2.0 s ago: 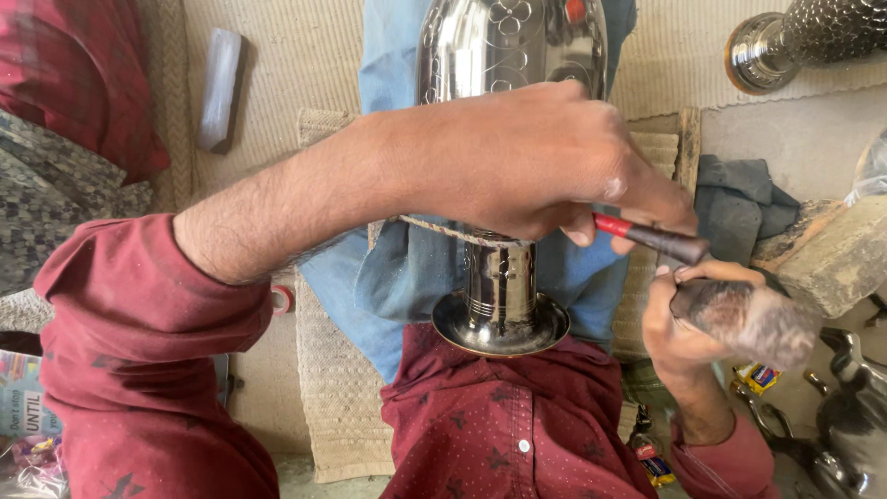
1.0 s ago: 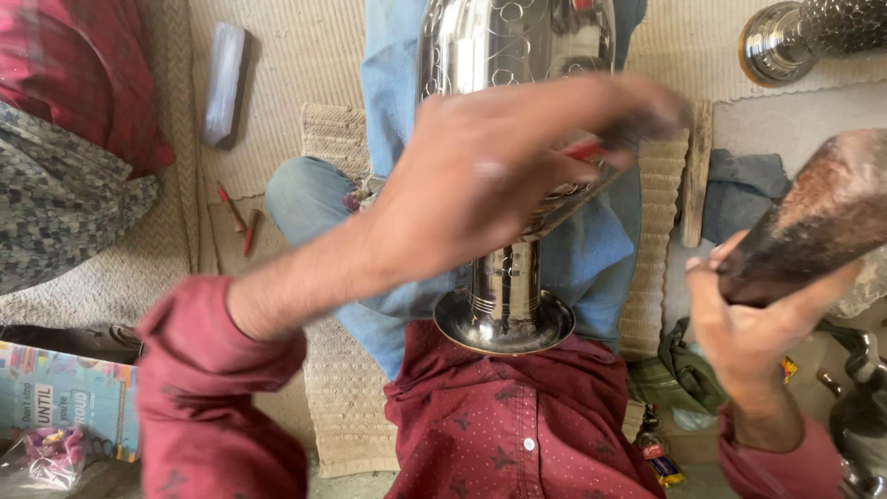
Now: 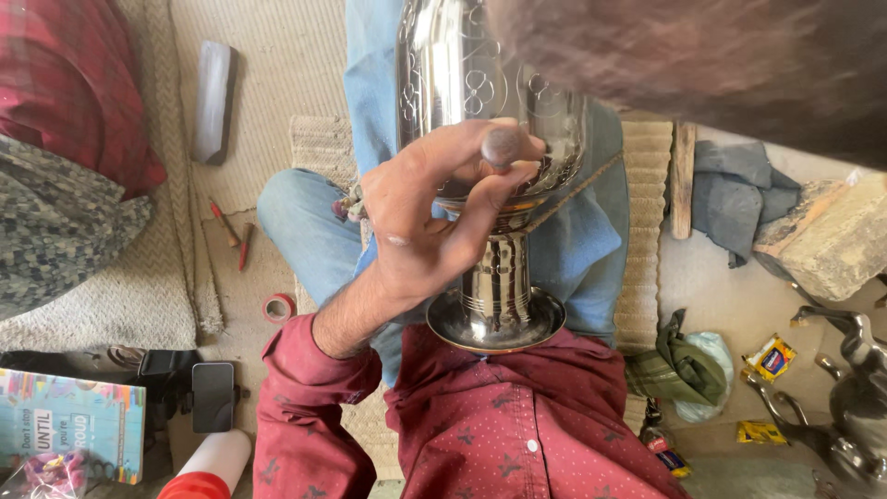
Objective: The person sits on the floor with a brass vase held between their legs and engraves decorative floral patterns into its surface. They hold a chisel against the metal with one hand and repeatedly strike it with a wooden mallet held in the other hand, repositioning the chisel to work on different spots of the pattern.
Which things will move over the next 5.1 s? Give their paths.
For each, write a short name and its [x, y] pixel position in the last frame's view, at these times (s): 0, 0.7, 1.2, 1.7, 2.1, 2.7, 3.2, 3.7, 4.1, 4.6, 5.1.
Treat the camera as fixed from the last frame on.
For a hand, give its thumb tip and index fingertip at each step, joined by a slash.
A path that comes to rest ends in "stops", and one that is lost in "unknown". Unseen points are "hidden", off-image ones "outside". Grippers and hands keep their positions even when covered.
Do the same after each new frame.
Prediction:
red-banded metal chisel: [499, 157] [558, 144] [584, 174] [600, 232] [619, 204] [609, 246] [623, 224] [591, 185] [602, 231] [539, 55] [594, 117]
dark wooden mallet stick: [721, 69] [749, 102] [735, 169] [805, 311] [731, 265] [771, 318] [795, 268] [824, 267] [824, 309] [729, 309] [790, 272]
left hand: [511, 165]/[491, 125] [542, 166]/[566, 108] [552, 189]/[611, 148] [562, 240]/[663, 236] [584, 233]/[702, 212] [581, 245]/[673, 264] [566, 214]/[687, 200] [573, 211]/[619, 158] [534, 218]/[623, 212] [542, 107]/outside [598, 149]/[641, 44]
right hand: [707, 111]/[747, 35] [792, 185]/[829, 156] [768, 226]/[797, 215] [703, 247]/[735, 263] [665, 261]/[767, 263] [674, 263]/[715, 270] [705, 238]/[810, 234] [736, 252]/[813, 226] [726, 259]/[767, 256] [564, 294]/[638, 238] [656, 271]/[742, 220]

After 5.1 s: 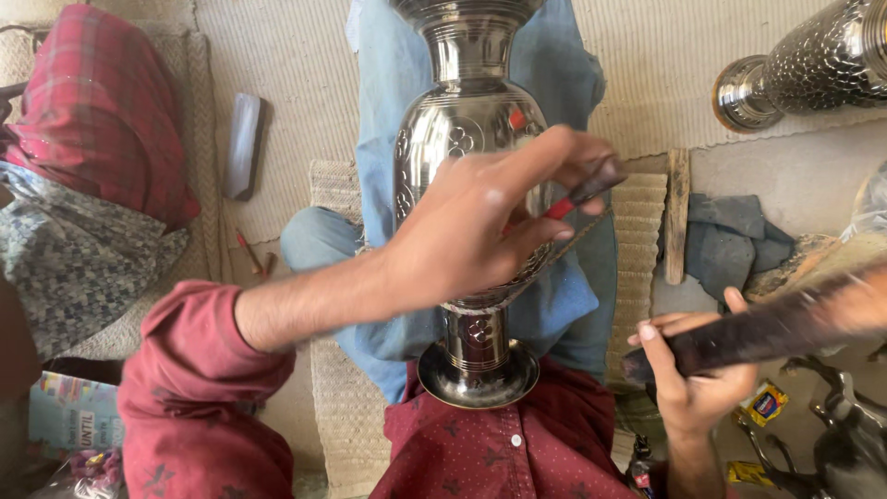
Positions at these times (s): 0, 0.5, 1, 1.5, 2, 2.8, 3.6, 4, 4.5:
red-banded metal chisel: [570, 202] [527, 221] [540, 240] [574, 253] [585, 280] [580, 286] [577, 237] [522, 246] [476, 246]
dark wooden mallet stick: [769, 330] [776, 212] [657, 225] [654, 258] [768, 331] [733, 327] [694, 230] [628, 211] [687, 102]
left hand: [575, 226]/[607, 149] [519, 242]/[538, 182] [528, 257]/[559, 202] [551, 264]/[619, 216] [515, 282]/[622, 247] [553, 307]/[643, 285] [537, 265]/[594, 200] [510, 258]/[539, 196] [501, 248]/[466, 214]
right hand: [645, 317]/[727, 276] [688, 276]/[720, 261] [696, 272]/[740, 227] [650, 295]/[707, 252] [680, 296]/[765, 288] [643, 319]/[755, 306] [680, 288]/[718, 244] [717, 245]/[730, 202] [733, 208]/[686, 144]

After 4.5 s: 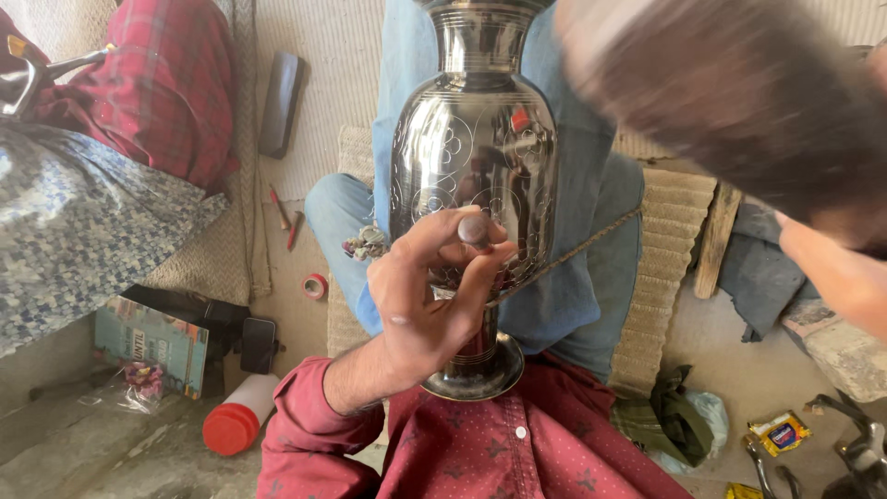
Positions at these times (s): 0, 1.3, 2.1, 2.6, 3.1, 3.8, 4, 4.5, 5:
red-banded metal chisel: [475, 240] [518, 219] [559, 249] [590, 277] [582, 297] [521, 219] [528, 225] [475, 214] [457, 228]
dark wooden mallet stick: [741, 104] [635, 158] [680, 245] [732, 277] [779, 353] [819, 173] [660, 179] [609, 154] [536, 170]
left hand: [503, 243]/[466, 208] [518, 240]/[514, 189] [534, 269]/[594, 203] [558, 304]/[660, 271] [546, 308]/[647, 307] [511, 241]/[538, 183] [496, 246]/[542, 188] [484, 225]/[469, 186] [482, 236]/[436, 213]
right hand: [773, 230]/[728, 153] [745, 223]/[681, 135] [710, 289]/[749, 243] [660, 315]/[748, 265] [657, 334]/[701, 342] [720, 243]/[752, 239] [725, 240]/[728, 188] [722, 199]/[658, 102] [786, 138]/[624, 184]

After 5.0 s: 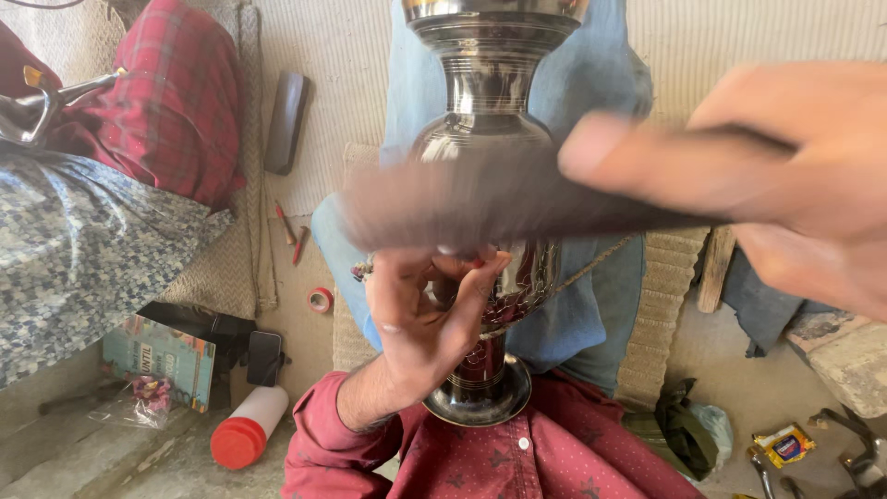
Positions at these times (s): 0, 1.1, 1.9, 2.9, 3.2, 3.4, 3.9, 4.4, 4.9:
red-banded metal chisel: [464, 254] [565, 255] [581, 297] [462, 234] [456, 242] [492, 232] [545, 237] [568, 269] [586, 302]
dark wooden mallet stick: [541, 191] [723, 243] [693, 318] [622, 119] [632, 75] [604, 107] [704, 200] [702, 269] [795, 389]
left hand: [489, 260]/[444, 239] [545, 280]/[603, 214] [560, 309]/[641, 287] [490, 247]/[445, 204] [487, 253]/[437, 220] [499, 248]/[480, 205] [536, 255]/[560, 200] [543, 290]/[606, 243] [544, 315]/[648, 310]
right hand: [788, 165]/[628, 205] [706, 307]/[744, 248] [685, 326]/[757, 312] [759, 183]/[691, 95] [758, 201]/[663, 109] [773, 204]/[691, 106] [778, 273]/[789, 171] [723, 313]/[760, 266] [711, 322]/[795, 325]

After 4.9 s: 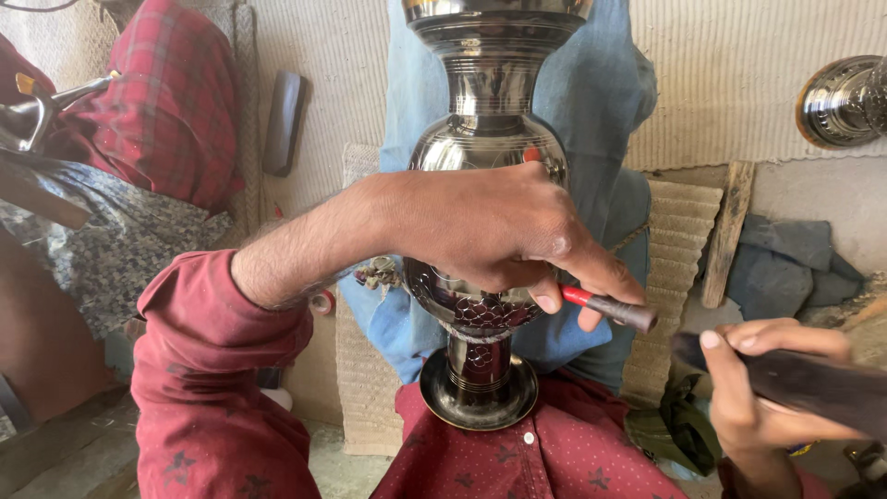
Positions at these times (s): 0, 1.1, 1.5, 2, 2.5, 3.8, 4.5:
red-banded metal chisel: [592, 301] [505, 232] [422, 243] [450, 258] [502, 236] [590, 279] [510, 234]
dark wooden mallet stick: [804, 384] [660, 161] [632, 124] [502, 144] [646, 120] [823, 295] outside
left hand: [549, 314]/[655, 308] [508, 245]/[502, 197] [463, 258]/[390, 203] [497, 261]/[414, 236] [509, 255]/[484, 203] [550, 285]/[645, 261] [515, 238]/[521, 173]
right hand: [717, 317]/[803, 320] [787, 223]/[716, 125] [783, 160]/[686, 74] [729, 195]/[606, 103] outside/[707, 139] [789, 339]/outside [851, 217]/[874, 192]

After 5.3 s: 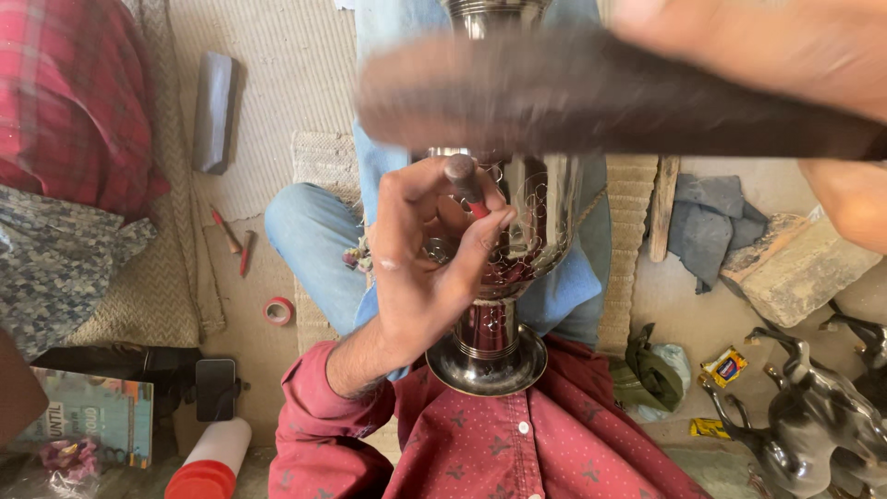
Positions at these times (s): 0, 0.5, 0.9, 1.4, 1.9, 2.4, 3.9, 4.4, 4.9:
red-banded metal chisel: [473, 197] [510, 214] [579, 240] [577, 240] [555, 248] [528, 253] [550, 144] [612, 228] [608, 255]
dark wooden mallet stick: [610, 100] [751, 222] [713, 278] [663, 261] [719, 257] [743, 279] [726, 304] [783, 336] [721, 302]
left hand: [500, 217]/[458, 181] [516, 237]/[508, 186] [557, 247]/[605, 232] [553, 238]/[612, 222] [532, 241]/[558, 235] [513, 233]/[524, 238] [544, 189]/[588, 92] [575, 252]/[681, 214] [570, 275]/[682, 257]
right hand: [730, 152]/[664, 97] [692, 312]/[731, 198] [617, 318]/[674, 299] [680, 308]/[760, 315] [696, 313]/[711, 286] [714, 314]/[722, 308] [579, 294]/[670, 244] [676, 334]/[786, 324] [665, 336]/[719, 341]

